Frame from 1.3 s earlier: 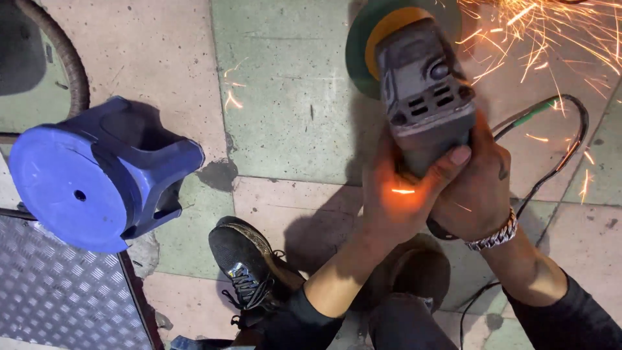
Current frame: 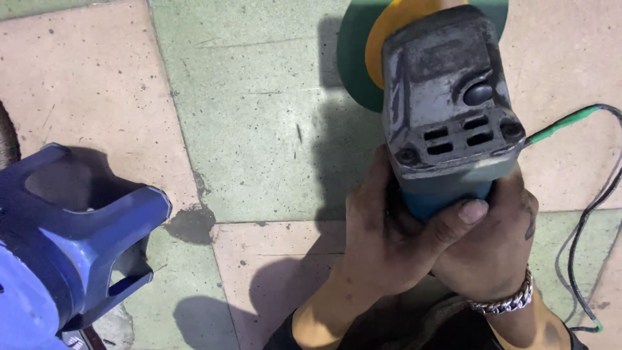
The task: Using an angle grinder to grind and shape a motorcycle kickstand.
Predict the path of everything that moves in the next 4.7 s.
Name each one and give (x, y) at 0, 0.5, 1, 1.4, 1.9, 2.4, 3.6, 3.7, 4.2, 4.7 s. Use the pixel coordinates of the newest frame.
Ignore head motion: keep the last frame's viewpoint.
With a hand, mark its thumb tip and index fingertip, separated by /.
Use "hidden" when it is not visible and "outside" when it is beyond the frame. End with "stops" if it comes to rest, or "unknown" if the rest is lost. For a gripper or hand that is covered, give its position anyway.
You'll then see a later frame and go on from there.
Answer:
teal angle grinder: (452, 156) (463, 150) (466, 148) (465, 140) (474, 141) (482, 137) (476, 142) (478, 139) (478, 137) (572, 264)
left hand: (474, 211)/(425, 160) (484, 202)/(423, 166) (490, 205)/(429, 164) (490, 193)/(441, 142) (509, 193)/(448, 149) (524, 195)/(458, 146) (520, 197)/(461, 139) (522, 196)/(461, 139) (520, 194)/(468, 131) outside/(590, 312)
right hand: (414, 205)/(476, 153) (413, 199)/(473, 152) (417, 196)/(474, 156) (418, 195)/(476, 158) (427, 192)/(487, 142) (440, 191)/(499, 135) (451, 186)/(508, 116) (455, 185)/(514, 110) (458, 176)/(510, 94) (541, 324)/(559, 261)

